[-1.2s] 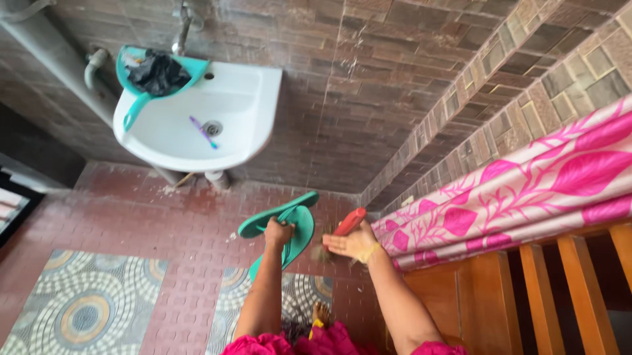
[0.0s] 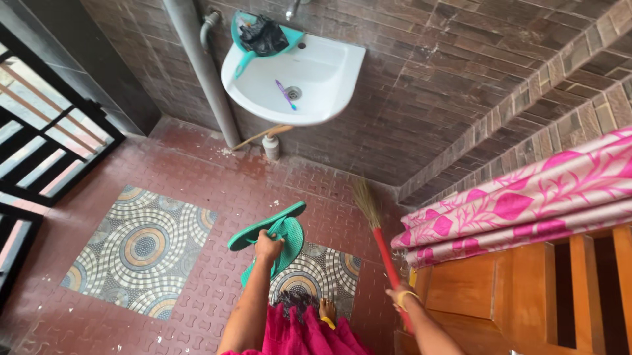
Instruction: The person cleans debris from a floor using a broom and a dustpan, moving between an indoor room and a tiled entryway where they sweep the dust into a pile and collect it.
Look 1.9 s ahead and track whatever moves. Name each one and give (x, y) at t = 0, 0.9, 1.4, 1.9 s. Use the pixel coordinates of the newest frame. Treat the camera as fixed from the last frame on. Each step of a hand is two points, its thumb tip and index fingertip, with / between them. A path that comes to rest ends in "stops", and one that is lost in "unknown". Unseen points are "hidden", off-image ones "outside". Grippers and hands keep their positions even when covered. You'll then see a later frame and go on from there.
pair of green flip-flops: (272, 240) (257, 261) (270, 258) (322, 226)
grass broom with red handle: (382, 247) (345, 259) (360, 236) (351, 256)
left hand: (283, 236)/(271, 229) (270, 259)/(253, 254) (281, 254)/(263, 255) (338, 228)/(317, 213)
right hand: (380, 281)/(385, 283) (340, 281)/(344, 274) (361, 265)/(362, 257) (382, 289)/(379, 274)

